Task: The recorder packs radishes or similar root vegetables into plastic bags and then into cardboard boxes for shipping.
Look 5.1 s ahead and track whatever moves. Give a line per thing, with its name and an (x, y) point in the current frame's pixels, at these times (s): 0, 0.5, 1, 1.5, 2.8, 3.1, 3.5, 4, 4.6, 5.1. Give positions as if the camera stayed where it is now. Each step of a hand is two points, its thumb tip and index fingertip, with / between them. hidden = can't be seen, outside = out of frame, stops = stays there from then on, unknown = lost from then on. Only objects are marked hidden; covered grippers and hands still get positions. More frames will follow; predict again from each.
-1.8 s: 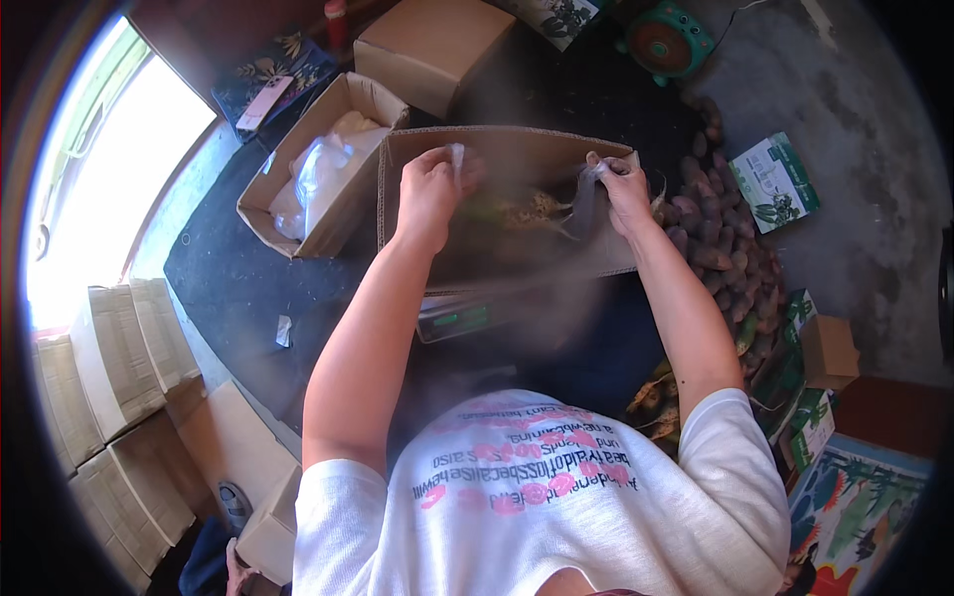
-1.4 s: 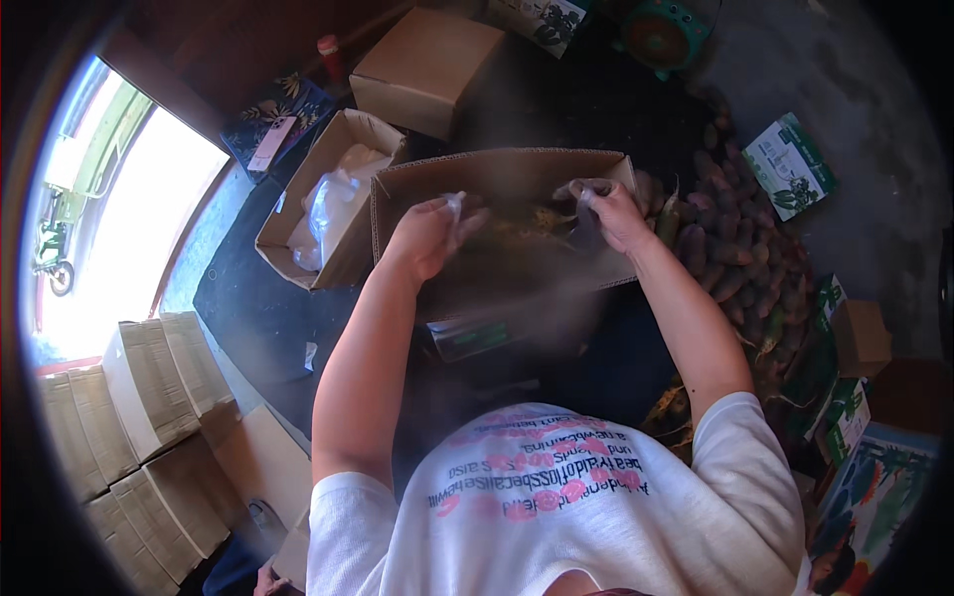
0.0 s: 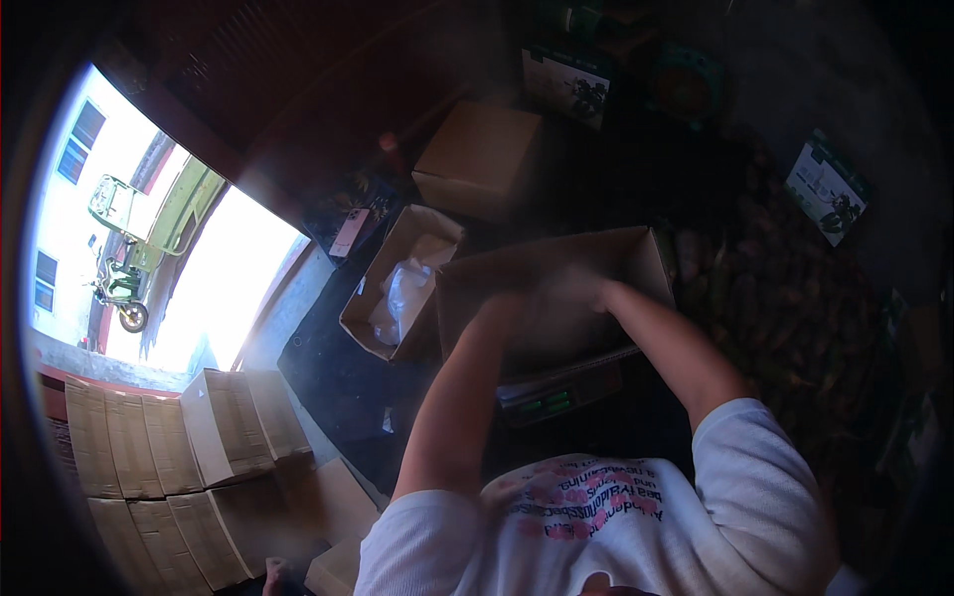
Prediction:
brown cardboard box: (555, 302) (555, 302) (555, 302) (555, 302) (555, 302) (555, 302) (555, 302) (555, 302) (556, 314) (533, 299)
clear plastic bag of radishes: (552, 313) (549, 321) (571, 311) (601, 310) (587, 311) (575, 315) (578, 316) (577, 320) (571, 328) (544, 299)
left hand: (525, 300)/(526, 299) (523, 294)/(512, 295) (550, 281)/(552, 293) (576, 281)/(578, 288) (558, 293)/(561, 292) (558, 293)/(557, 295) (557, 303)/(537, 293) (471, 262)/(468, 270) (489, 307)/(464, 317) (434, 288)/(438, 282)
right hand: (545, 300)/(537, 290) (563, 290)/(559, 291) (561, 276)/(563, 287) (602, 273)/(601, 275) (577, 288)/(572, 282) (571, 305)/(565, 297) (595, 304)/(588, 293) (574, 306)/(577, 289) (649, 273)/(675, 250) (681, 233)/(693, 214)

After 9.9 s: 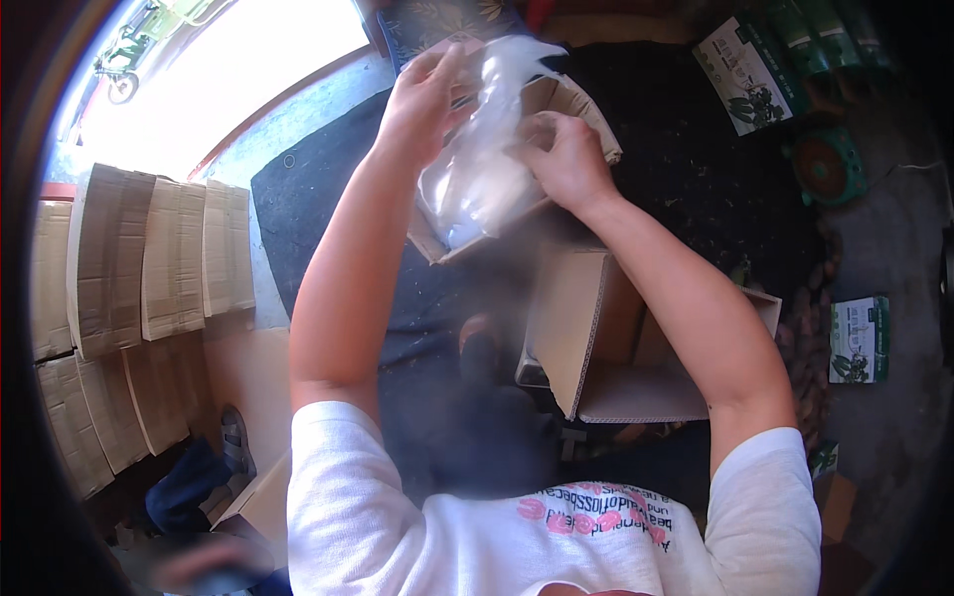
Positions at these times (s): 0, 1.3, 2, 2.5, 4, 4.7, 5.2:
clear plastic bag: (480, 134) (565, 137) (727, 87) (789, 242) (737, 313) (755, 375) (754, 356)
left hand: (465, 50)/(468, 60) (494, 168)/(513, 144) (458, 190)/(457, 184) (750, 234)/(752, 102) (690, 286)/(728, 284) (780, 264)/(807, 277) (763, 408)/(764, 386)
right hand: (508, 146)/(520, 137) (658, 112)/(647, 115) (843, 87)/(837, 79) (898, 201)/(886, 170) (671, 389)/(709, 348) (751, 416)/(748, 402) (767, 391)/(765, 382)

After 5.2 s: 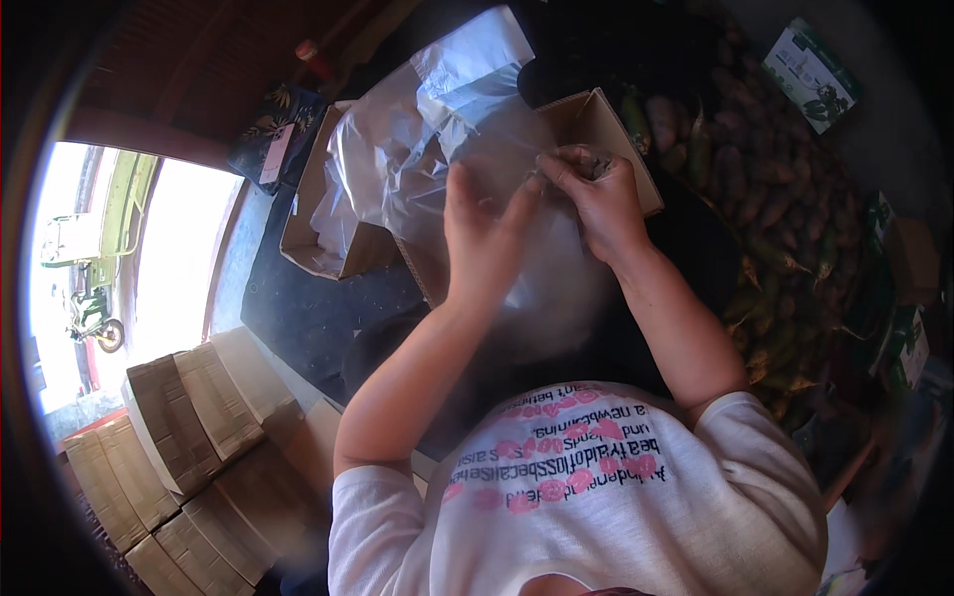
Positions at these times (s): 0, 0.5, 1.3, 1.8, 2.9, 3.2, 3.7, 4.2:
clear plastic bag: (455, 156) (474, 210) (481, 204) (450, 164) (510, 211) (540, 191) (549, 186) (553, 194)
left hand: (527, 182)/(500, 165) (516, 191)/(520, 188) (488, 179)/(495, 179) (300, 144)/(311, 142) (582, 163)/(569, 122) (602, 146)/(593, 125) (590, 116)/(597, 123) (534, 181)/(517, 159)
right hand: (543, 164)/(544, 159) (526, 185)/(529, 187) (517, 187)/(532, 173) (628, 174)/(625, 151) (614, 131)/(609, 119) (627, 115)/(619, 109) (595, 85)/(597, 79) (618, 97)/(624, 93)

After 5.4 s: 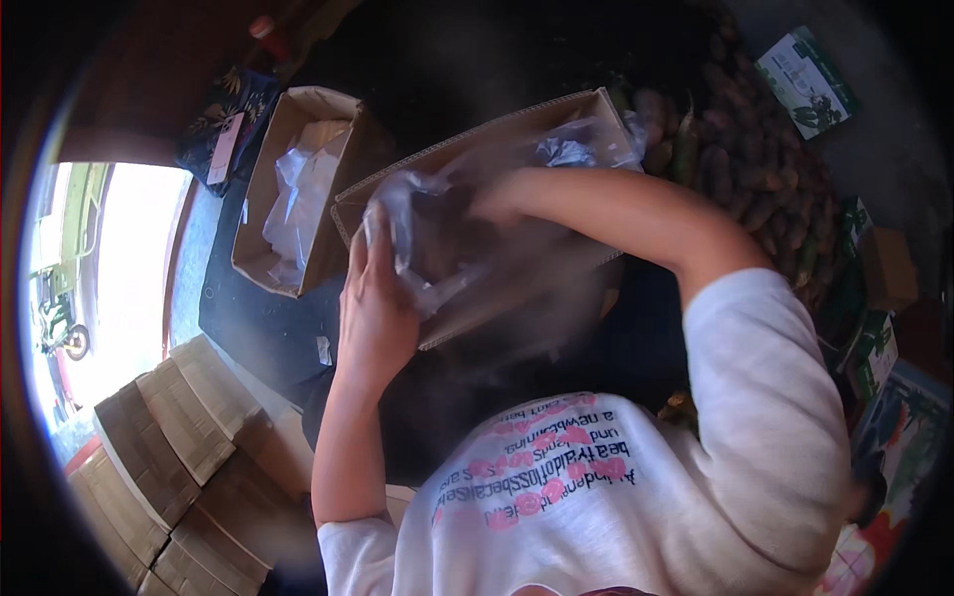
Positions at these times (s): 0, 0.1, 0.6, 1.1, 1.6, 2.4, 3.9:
clear plastic bag: (484, 223) (462, 230) (437, 227) (482, 214) (477, 224) (520, 211) (520, 211)
green radish: hidden hidden hidden (687, 364) (674, 367) (730, 352) (837, 274)
left hand: (384, 288)/(384, 214) (384, 292)/(368, 206) (382, 281)/(370, 229) (366, 295)/(362, 263) (370, 295)/(359, 275) (729, 300)/(769, 269) (445, 234)/(383, 169)
right hand: (477, 226)/(463, 223) (452, 231)/(442, 226) (661, 210)/(645, 167) (729, 315)/(738, 296) (680, 360)/(670, 347) (724, 389)/(737, 348) (842, 315)/(868, 278)

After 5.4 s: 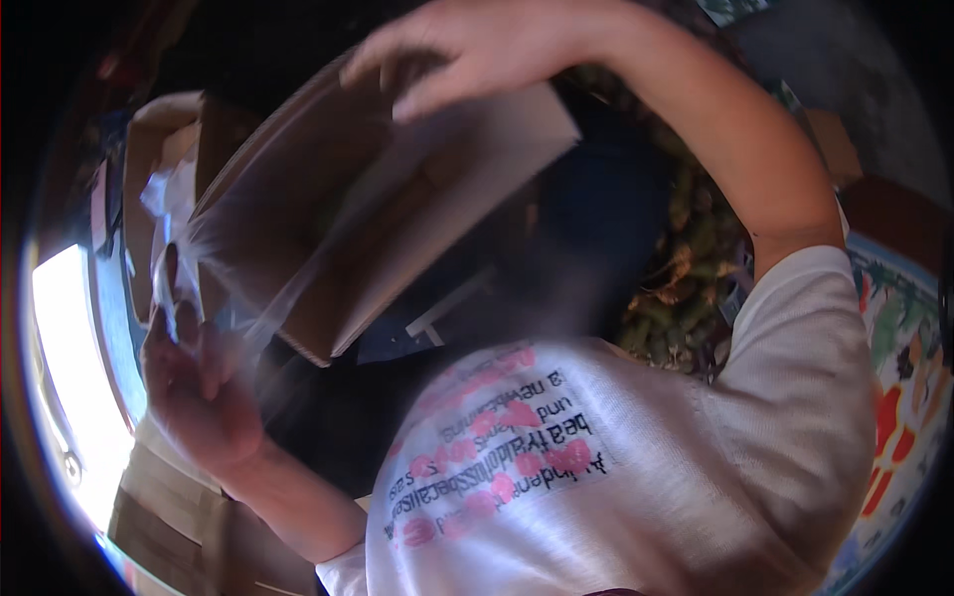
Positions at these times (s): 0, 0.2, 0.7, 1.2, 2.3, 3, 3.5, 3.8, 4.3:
clear plastic bag: (320, 223) (374, 178) (333, 169) (436, 159) (558, 176) stops
large green radish: (669, 217) (669, 217) (669, 217) (660, 213) (764, 218) (776, 231) (745, 248) (745, 234) (714, 204)
left hand: (161, 322)/(168, 264) (162, 317)/(167, 249) (164, 327)/(156, 296) (374, 310)/(354, 259) (750, 191)/(764, 169) (745, 186)/(725, 186) (724, 228)/(702, 195) (738, 193)/(719, 180) (714, 173)/(666, 139)
right hand: (421, 105)/(382, 66) (744, 81)/(741, 63) (657, 241)/(661, 235) (638, 210)/(636, 222) (733, 220)/(731, 198) (736, 247)/(767, 207) (713, 262)/(707, 218) (716, 262)/(698, 216) (711, 277)/(713, 264)

